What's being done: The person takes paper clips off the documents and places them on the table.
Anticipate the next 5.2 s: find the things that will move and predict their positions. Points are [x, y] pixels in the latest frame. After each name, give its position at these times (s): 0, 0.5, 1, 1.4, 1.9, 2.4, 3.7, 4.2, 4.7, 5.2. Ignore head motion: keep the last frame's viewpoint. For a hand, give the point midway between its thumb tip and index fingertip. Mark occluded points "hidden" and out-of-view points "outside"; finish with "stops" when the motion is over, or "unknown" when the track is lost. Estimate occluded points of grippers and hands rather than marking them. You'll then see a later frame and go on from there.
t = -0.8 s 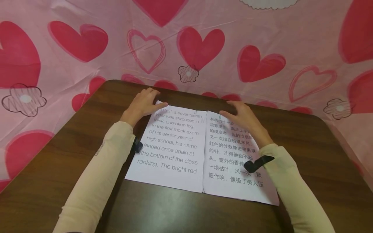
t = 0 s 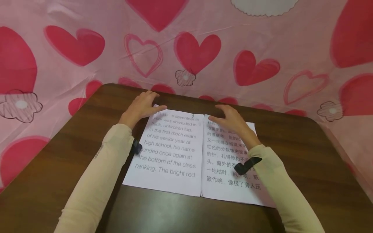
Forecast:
left hand: [161, 101] [161, 104] [160, 108] [158, 110] [160, 111] [161, 112] [160, 107] stops
right hand: [214, 112] [205, 113] [198, 114] [194, 116] [193, 118] [193, 119] [192, 113] stops

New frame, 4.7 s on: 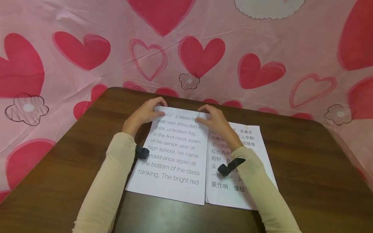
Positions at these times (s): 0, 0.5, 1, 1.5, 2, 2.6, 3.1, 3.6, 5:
green paper clip: [199, 115] [202, 116] [201, 115] [199, 115] [199, 114] [200, 114] [199, 113] [199, 112] [208, 108]
right hand: [197, 115] [197, 115] [199, 114] [197, 113] [198, 111] [198, 111] [199, 110] [199, 109] [209, 105]

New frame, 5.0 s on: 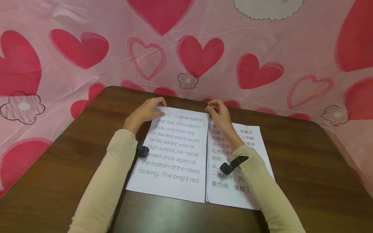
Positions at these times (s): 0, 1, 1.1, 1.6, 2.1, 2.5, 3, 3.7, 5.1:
green paper clip: [208, 106] [212, 107] [212, 107] [214, 107] [217, 107] [219, 108] [225, 109] [235, 112] [267, 120]
right hand: [208, 105] [212, 106] [213, 105] [214, 106] [218, 107] [220, 108] [226, 109] [237, 111] [268, 119]

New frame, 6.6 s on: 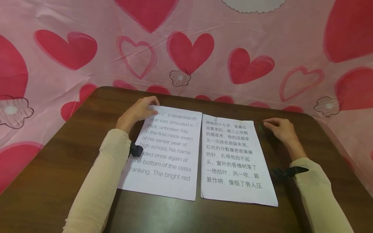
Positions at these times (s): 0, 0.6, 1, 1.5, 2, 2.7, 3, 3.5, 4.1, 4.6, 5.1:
right hand: [266, 121] [242, 108] [214, 105] [183, 102] [168, 105] [164, 110] [163, 110] stops

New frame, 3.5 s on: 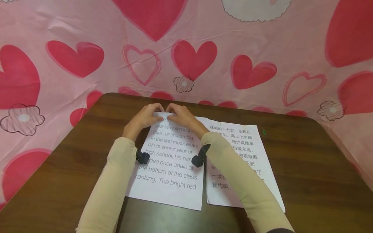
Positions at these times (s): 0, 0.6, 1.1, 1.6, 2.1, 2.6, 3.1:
pale paper clip: [169, 115] [168, 115] [167, 115] [166, 115] [166, 114] [167, 112] [174, 106]
right hand: [166, 114] [165, 114] [165, 115] [165, 114] [165, 114] [166, 112] [173, 106]

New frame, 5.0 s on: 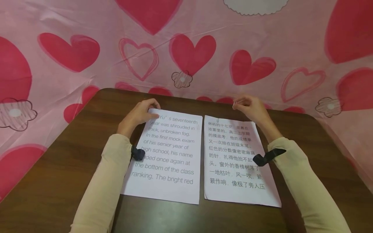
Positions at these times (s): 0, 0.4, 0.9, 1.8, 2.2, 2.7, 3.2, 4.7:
pale paper clip: [235, 104] [242, 108] [252, 113] [267, 124] [270, 126] [271, 129] [270, 128] hidden
left hand: [157, 112] [158, 112] [158, 111] [158, 109] [165, 107] [174, 109] [181, 110] [201, 112]
right hand: [235, 104] [243, 108] [253, 113] [268, 123] [271, 126] [272, 127] [272, 127] [266, 121]

